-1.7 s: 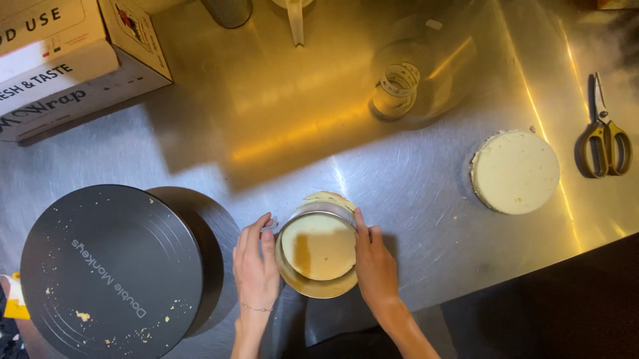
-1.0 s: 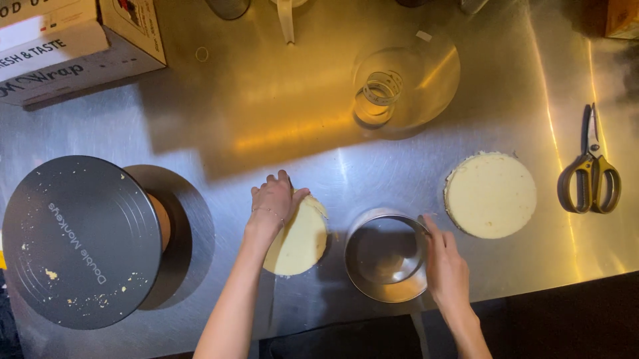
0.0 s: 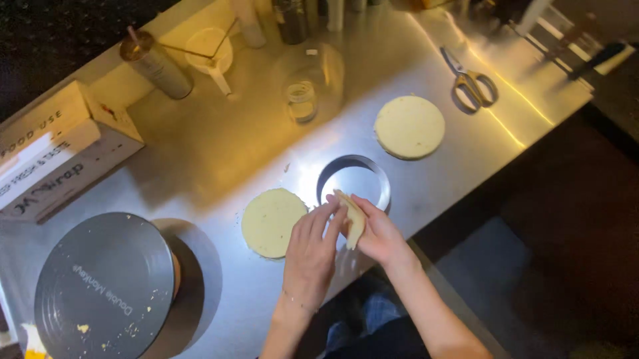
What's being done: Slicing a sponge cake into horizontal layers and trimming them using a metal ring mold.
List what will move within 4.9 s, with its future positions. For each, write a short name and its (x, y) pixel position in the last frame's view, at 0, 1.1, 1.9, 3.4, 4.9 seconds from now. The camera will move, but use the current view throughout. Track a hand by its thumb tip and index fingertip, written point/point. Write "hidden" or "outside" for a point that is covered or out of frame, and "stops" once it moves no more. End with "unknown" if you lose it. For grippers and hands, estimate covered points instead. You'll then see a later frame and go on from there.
metal ring mold: (353, 185) (353, 185) (358, 197) outside (577, 22)
left hand: (335, 241)/(346, 213) (491, 348)/(468, 323) (291, 172)/(292, 165) outside outside
right hand: (359, 197)/(340, 194) outside (381, 210)/(395, 192) outside outside

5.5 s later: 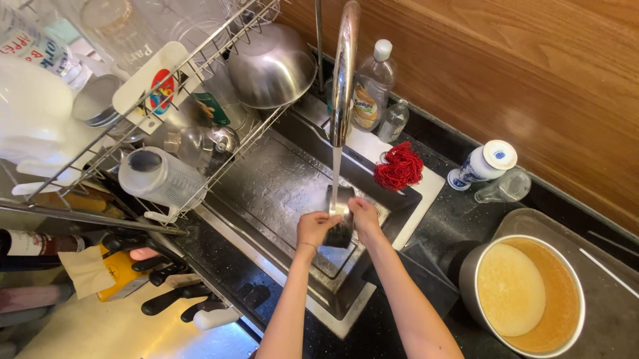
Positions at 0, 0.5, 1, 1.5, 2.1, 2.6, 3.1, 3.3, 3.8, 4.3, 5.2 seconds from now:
metal ring mold: (339, 216) (341, 225) (341, 219) (341, 223) (351, 224) (352, 213) (329, 205) (332, 208) (331, 214) (332, 199) (286, 166)
left hand: (338, 217)/(334, 219) (341, 216)/(339, 213) (331, 211)/(331, 210) (347, 241)/(341, 234) (326, 201)/(331, 196) (327, 216)/(326, 223) (314, 222)/(328, 224) (308, 223)/(314, 218) (340, 227)/(342, 218) (338, 206)/(337, 197) (251, 208)/(251, 198)
right hand: (350, 200)/(346, 205) (354, 228)/(350, 227) (350, 220)/(346, 218) (359, 210)/(355, 211) (374, 208)/(367, 209) (381, 204)/(373, 204) (340, 200)/(343, 196) (357, 210)/(352, 210) (362, 219)/(367, 208) (344, 204)/(344, 195) (343, 214)/(339, 207)

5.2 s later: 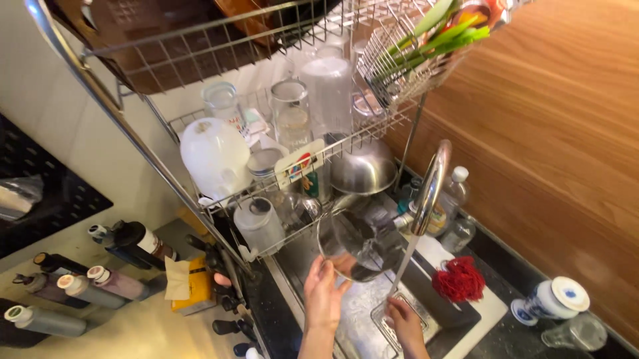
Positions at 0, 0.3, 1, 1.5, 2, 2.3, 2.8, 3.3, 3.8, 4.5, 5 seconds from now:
metal ring mold: (359, 239) (299, 176) (270, 114) (278, 129) (281, 139) stops
left hand: (329, 263)/(331, 254) (270, 234)/(269, 223) (258, 153)/(252, 141) (272, 188)/(277, 180) (385, 300)/(384, 292) (382, 239)/(386, 246) (379, 272)/(379, 262) (357, 331)/(348, 308) outside unknown
right hand: (392, 306)/(389, 298) (390, 304)/(385, 298) (389, 295)/(382, 290) (384, 286)/(385, 281) (400, 306)/(400, 303) (394, 316)/(398, 316) (384, 346)/(397, 318) outside unknown

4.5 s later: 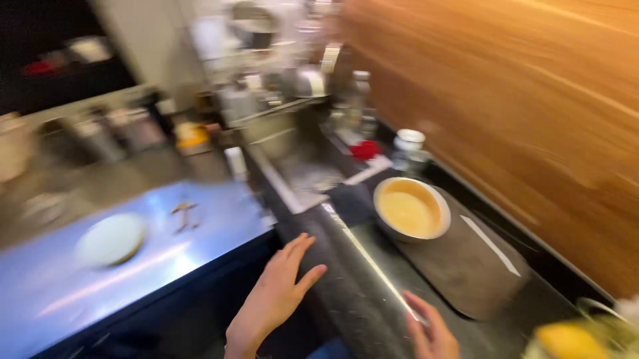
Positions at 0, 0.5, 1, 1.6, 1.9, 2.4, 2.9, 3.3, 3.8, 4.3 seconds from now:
yellow-handled scissors: (184, 211) (184, 211) (178, 204) (207, 195) (216, 154) (218, 154) (212, 150) (205, 164) (87, 170) hidden
beige paper napkin: (189, 124) (189, 124) (189, 124) (179, 128) (146, 111) (68, 221) (43, 239) (64, 239) (28, 262) outside
left hand: (319, 272)/(305, 238) outside unknown
right hand: (405, 314)/(405, 294) (193, 273)/(197, 266) (184, 214)/(193, 212) (211, 217)/(224, 204) (237, 173)/(242, 164) (239, 181)/(241, 175) (241, 161)/(241, 162) (236, 179)/(235, 179) (62, 254)/(62, 256) outside

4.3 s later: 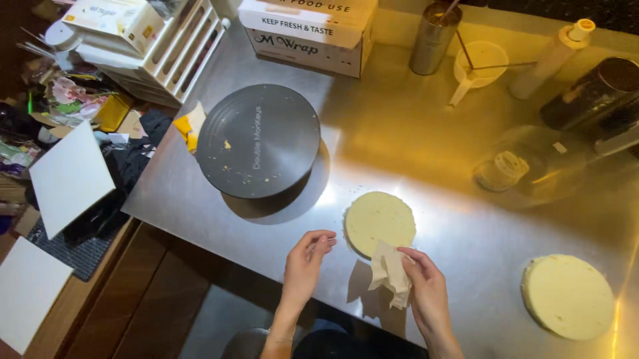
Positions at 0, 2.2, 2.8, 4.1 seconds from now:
dark gray cake turntable: (259, 141) outside outside outside
beige paper napkin: (390, 273) hidden outside outside
right hand: (407, 262)/(400, 250) outside outside outside

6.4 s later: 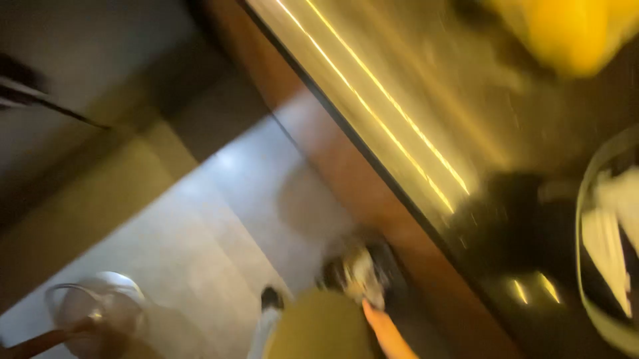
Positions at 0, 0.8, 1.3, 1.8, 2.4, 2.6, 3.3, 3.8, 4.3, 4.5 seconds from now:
dark gray cake turntable: (319, 327) outside outside outside outside outside outside outside outside hidden

